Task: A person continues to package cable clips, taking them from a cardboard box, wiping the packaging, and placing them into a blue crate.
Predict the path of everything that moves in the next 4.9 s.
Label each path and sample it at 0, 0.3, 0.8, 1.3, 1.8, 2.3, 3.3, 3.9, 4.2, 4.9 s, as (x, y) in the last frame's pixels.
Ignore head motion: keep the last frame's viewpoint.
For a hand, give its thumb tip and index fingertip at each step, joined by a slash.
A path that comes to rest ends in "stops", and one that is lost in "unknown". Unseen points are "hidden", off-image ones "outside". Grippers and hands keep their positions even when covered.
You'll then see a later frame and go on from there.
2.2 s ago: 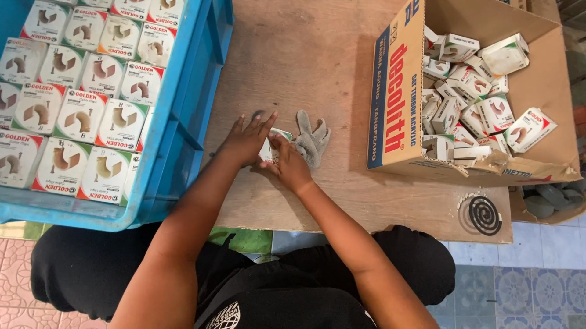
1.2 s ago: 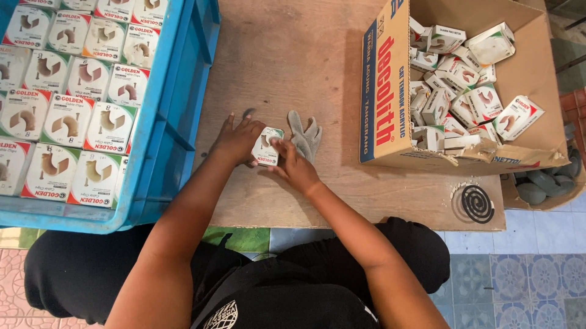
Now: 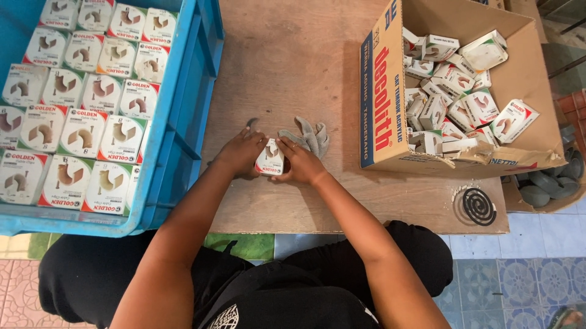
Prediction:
small white Golden cable clip box: (271, 157) (280, 155) (272, 150) (152, 107) (24, 65) outside (9, 123) (8, 131) outside hidden
left hand: (259, 176)/(267, 142) (265, 179)/(272, 141) (260, 183)/(260, 126) (153, 158)/(145, 80) (48, 119)/(36, 50) (8, 105)/outside (27, 104)/(49, 98) (32, 114)/(44, 99) (33, 113)/(42, 96) (65, 111)/(27, 51)
right hand: (276, 181)/(277, 141) (288, 184)/(288, 139) (289, 186)/(283, 122) (193, 158)/(178, 75) (77, 115)/(59, 42) (17, 96)/(4, 35) (1, 139)/(10, 96) (9, 136)/(24, 106) (4, 120)/(11, 87) (43, 104)/(8, 48)

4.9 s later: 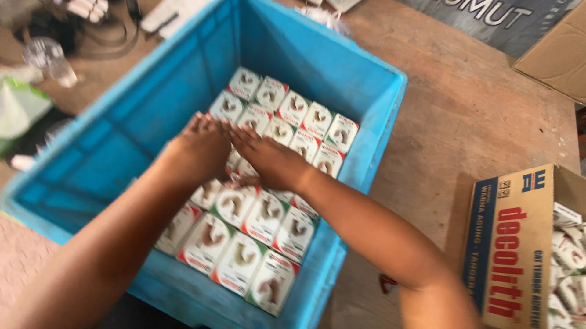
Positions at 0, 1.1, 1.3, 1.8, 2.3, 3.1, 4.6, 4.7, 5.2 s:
left hand: (227, 183)/(224, 126) (308, 223)/(326, 151) (356, 254)/(400, 186) (371, 285)/(407, 245) (377, 301)/(408, 258) (568, 297)/outside (532, 287)/(563, 271) (542, 288)/(565, 274) (535, 281)/(560, 266)
right hand: (231, 188)/(227, 134) (321, 233)/(327, 172) (375, 265)/(401, 209) (386, 302)/(405, 257) (384, 306)/(406, 265) outside (555, 316)/(561, 279) (555, 314)/(563, 277) (563, 310)/(564, 288)

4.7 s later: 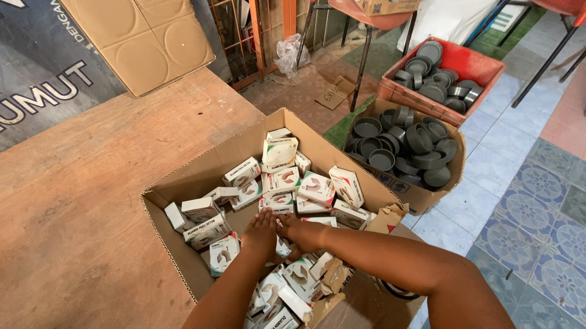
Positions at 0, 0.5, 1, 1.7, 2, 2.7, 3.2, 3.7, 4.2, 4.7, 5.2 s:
small white Golden cable clip box: (283, 244) (280, 237) (274, 232) outside outside outside outside outside outside outside outside
left hand: (272, 251)/(275, 214) (265, 252)/(264, 216) (271, 261)/(258, 205) outside outside outside outside outside outside outside outside
right hand: (289, 264)/(271, 224) (289, 254)/(278, 232) (285, 261)/(265, 218) outside outside outside outside outside outside outside outside

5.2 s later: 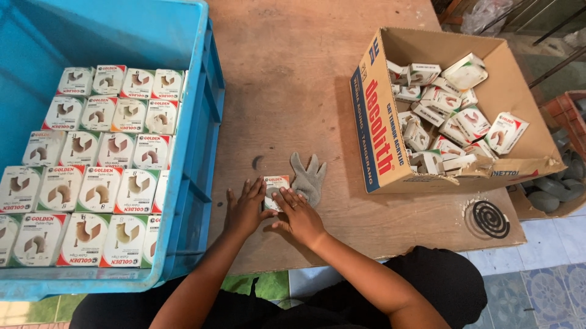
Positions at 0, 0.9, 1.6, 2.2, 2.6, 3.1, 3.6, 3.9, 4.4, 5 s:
right hand: (270, 226)/(274, 194) (262, 219)/(267, 187) (259, 209)/(266, 181) (271, 223)/(273, 196) (265, 205)/(270, 182) (264, 207)/(271, 184) (263, 224)/(268, 189) (266, 205)/(270, 182) (269, 201)/(274, 180) (278, 230)/(275, 209)

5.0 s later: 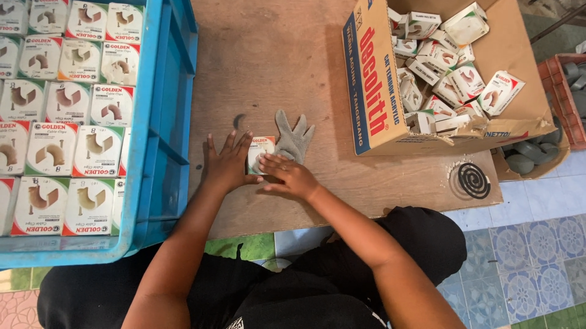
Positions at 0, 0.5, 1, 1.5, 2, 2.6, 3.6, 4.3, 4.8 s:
left hand: (261, 181)/(251, 134) (258, 183)/(251, 133) (253, 173)/(247, 132) (251, 174)/(247, 131) (257, 174)/(250, 133) stops
right hand: (262, 190)/(259, 168) (257, 193)/(252, 173) (243, 172)/(249, 145) (241, 172)/(251, 145) (245, 177)/(256, 148) (255, 174)/(262, 149) (263, 173)/(263, 154) (253, 161)/(260, 142) (251, 176)/(255, 151)

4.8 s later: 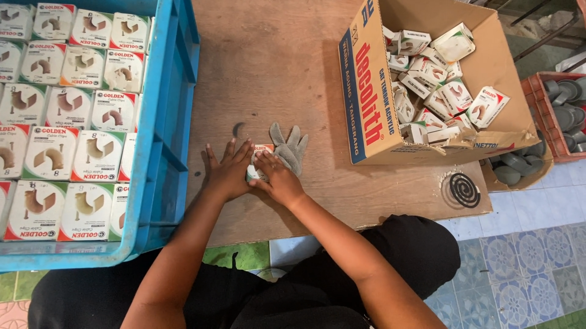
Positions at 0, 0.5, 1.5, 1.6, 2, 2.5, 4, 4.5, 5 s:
right hand: (250, 184)/(254, 160) (254, 200)/(251, 179) (245, 167)/(249, 146) (242, 171)/(248, 147) (243, 163)/(250, 144) (250, 162)/(255, 143) (251, 189)/(252, 163) (257, 194)/(254, 175) (255, 195)/(254, 176)

